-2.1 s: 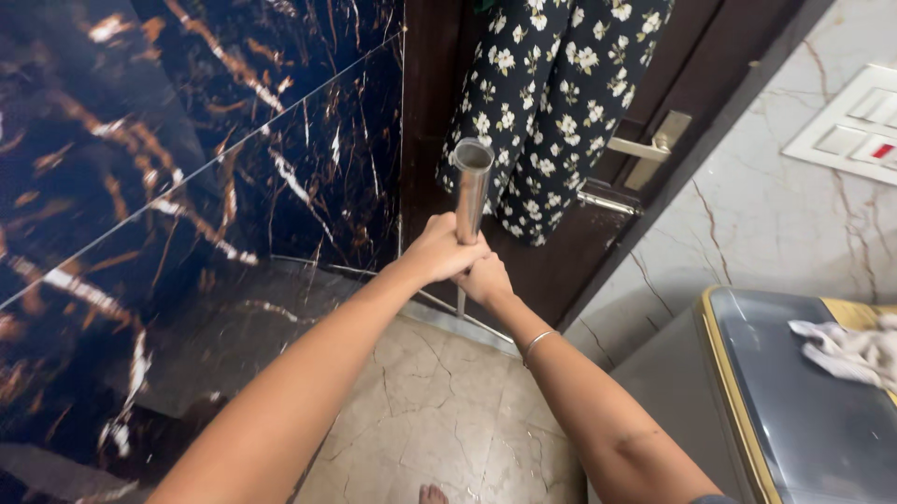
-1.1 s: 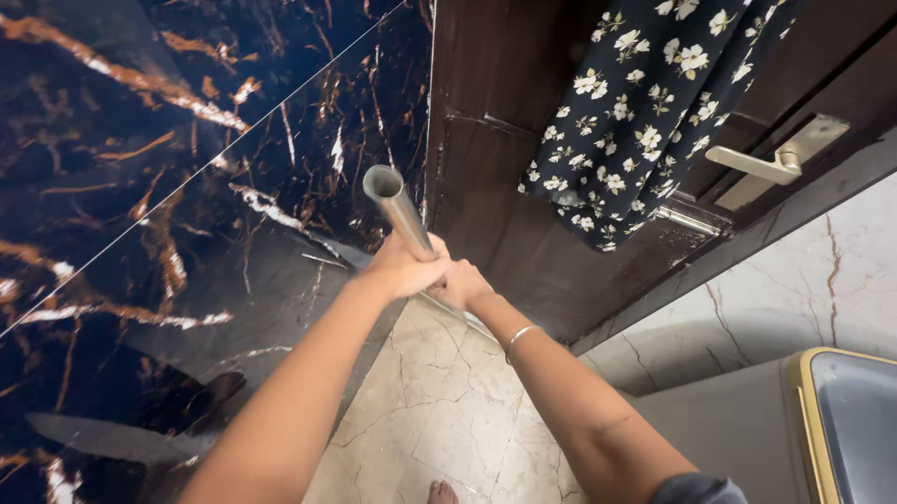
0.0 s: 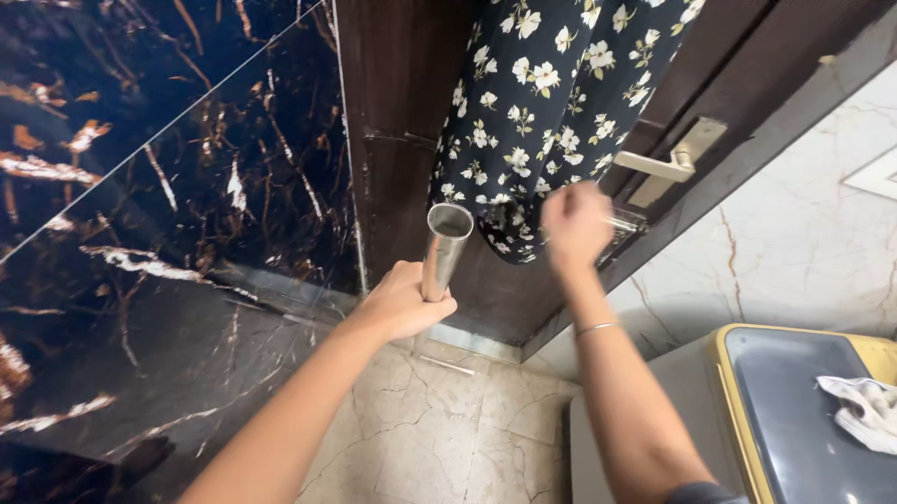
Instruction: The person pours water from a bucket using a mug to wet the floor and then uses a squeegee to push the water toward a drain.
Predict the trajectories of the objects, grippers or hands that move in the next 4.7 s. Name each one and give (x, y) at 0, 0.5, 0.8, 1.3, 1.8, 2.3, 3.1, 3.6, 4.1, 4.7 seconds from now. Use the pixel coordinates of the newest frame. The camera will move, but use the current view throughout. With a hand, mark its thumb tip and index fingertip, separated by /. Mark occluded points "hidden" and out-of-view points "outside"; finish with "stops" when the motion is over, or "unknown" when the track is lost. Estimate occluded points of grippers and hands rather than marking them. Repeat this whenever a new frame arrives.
steel floor squeegee: (436, 287) (474, 274) (462, 299) (489, 259) (512, 293) (541, 354) (552, 231) (462, 206) (448, 206) (393, 289)
dark brown wooden door: (547, 168) (531, 159) (539, 166) (512, 188) (509, 221) (534, 227) (387, 132) stops
left hand: (452, 300)/(440, 301) (489, 292)/(468, 291) (479, 316)/(458, 309) (508, 266)/(501, 275) (545, 268)/(526, 292) (598, 317)/(579, 332) (602, 193)/(588, 205) (494, 175)/(492, 182) (478, 172)/(473, 189) (415, 268)/(410, 270)
right hand: (562, 195)/(567, 199) (606, 178)/(618, 143) (607, 191)/(619, 159) (580, 203)/(587, 203) (507, 238)/(521, 218) (549, 269)/(509, 270) (521, 267)/(518, 253) (449, 229)/(452, 222) (441, 240)/(446, 237) (394, 297)/(395, 297)

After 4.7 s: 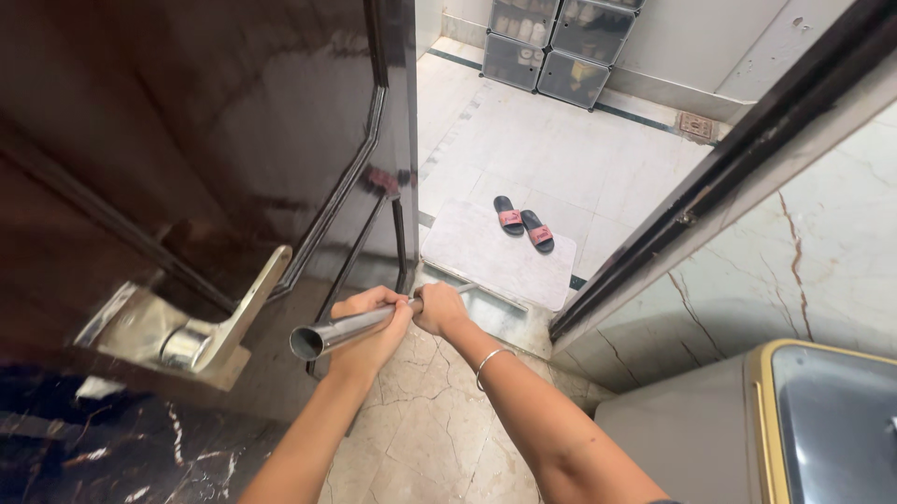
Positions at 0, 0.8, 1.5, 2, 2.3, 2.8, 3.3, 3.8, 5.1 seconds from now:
steel floor squeegee: (399, 308) (448, 267) (440, 282) (487, 302) (521, 288) (494, 301) (465, 300) (375, 420) (281, 375)
dark brown wooden door: (231, 175) (231, 175) (231, 175) (231, 175) (231, 175) (231, 175) (231, 175) (231, 175) (255, 201)
left hand: (403, 301)/(401, 301) (467, 282)/(454, 284) (470, 282)/(462, 289) (505, 283)/(488, 279) (551, 299)/(530, 292) (521, 322)/(498, 315) (488, 339)/(466, 326) (370, 443)/(341, 385) (271, 255)/(249, 240)
right hand: (414, 307)/(418, 305) (444, 308)/(452, 291) (461, 302)/(474, 298) (481, 333)/(467, 317) (499, 341)/(486, 312) (475, 331)/(473, 301) (467, 339)/(463, 295) (380, 447)/(385, 421) (291, 276)/(260, 255)

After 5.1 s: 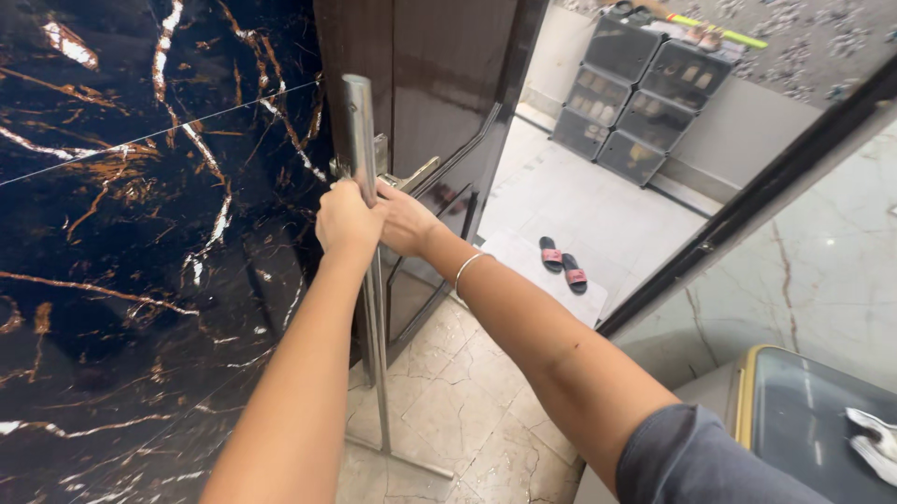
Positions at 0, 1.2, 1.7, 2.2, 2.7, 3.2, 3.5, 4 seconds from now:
steel floor squeegee: (373, 287) (372, 267) (364, 278) (333, 293) (410, 207) (436, 177) (441, 185) (421, 211)
dark brown wooden door: (428, 140) (483, 173) (502, 186) stops
left hand: (379, 204)/(364, 197) (381, 204)/(369, 195) (373, 214)/(357, 202) (343, 225)/(327, 222) (418, 139)/(414, 155) (447, 130)/(439, 146) (451, 132)/(443, 156) (418, 163)/(423, 185)
right hand: (376, 231)/(356, 216) (494, 206)/(493, 194) (457, 270)/(475, 246) (320, 288)/(349, 278) (403, 215)/(420, 207) (434, 203)/(441, 191) (427, 203)/(441, 213) (416, 230)/(428, 232)

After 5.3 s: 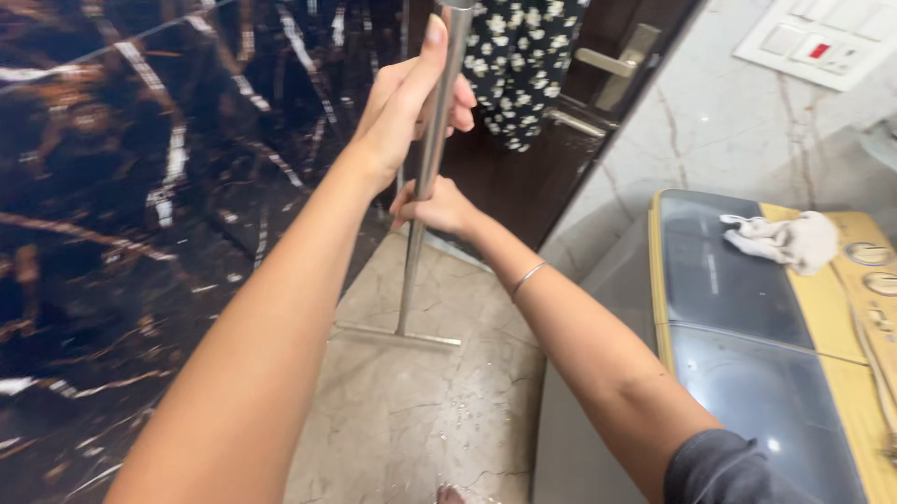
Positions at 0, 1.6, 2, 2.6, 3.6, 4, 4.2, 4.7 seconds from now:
steel floor squeegee: (422, 196) (526, 327) (449, 475) (502, 281) (493, 196) (489, 241) (476, 338) (437, 481)
left hand: (437, 29)/(462, 101) (615, 101)/(595, 130) unknown
right hand: (398, 213)/(396, 214) (511, 221)/(521, 208) (508, 256)/(525, 241) (505, 228)/(520, 227) (470, 196)/(492, 172) (474, 216)/(484, 202) (478, 235)/(483, 231) (502, 294)/(501, 293)

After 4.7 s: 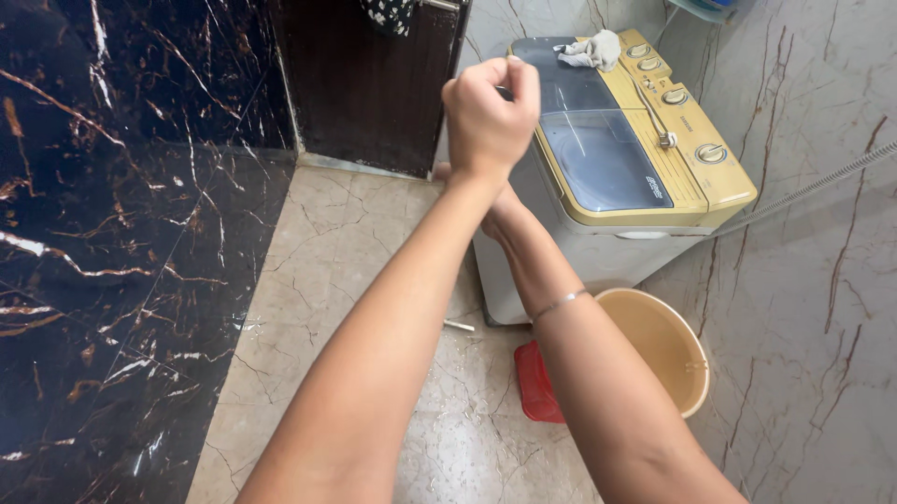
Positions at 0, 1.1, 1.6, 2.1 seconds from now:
steel floor squeegee: (458, 326) (291, 122) (243, 136) (275, 152)
left hand: (517, 54)/(515, 90) (305, 92)/(282, 95) (249, 117)/(242, 118) (252, 108)/(261, 128)
right hand: (442, 171)/(440, 172) (272, 122)/(297, 132) (239, 141)/(258, 144) (280, 164)/(298, 162)

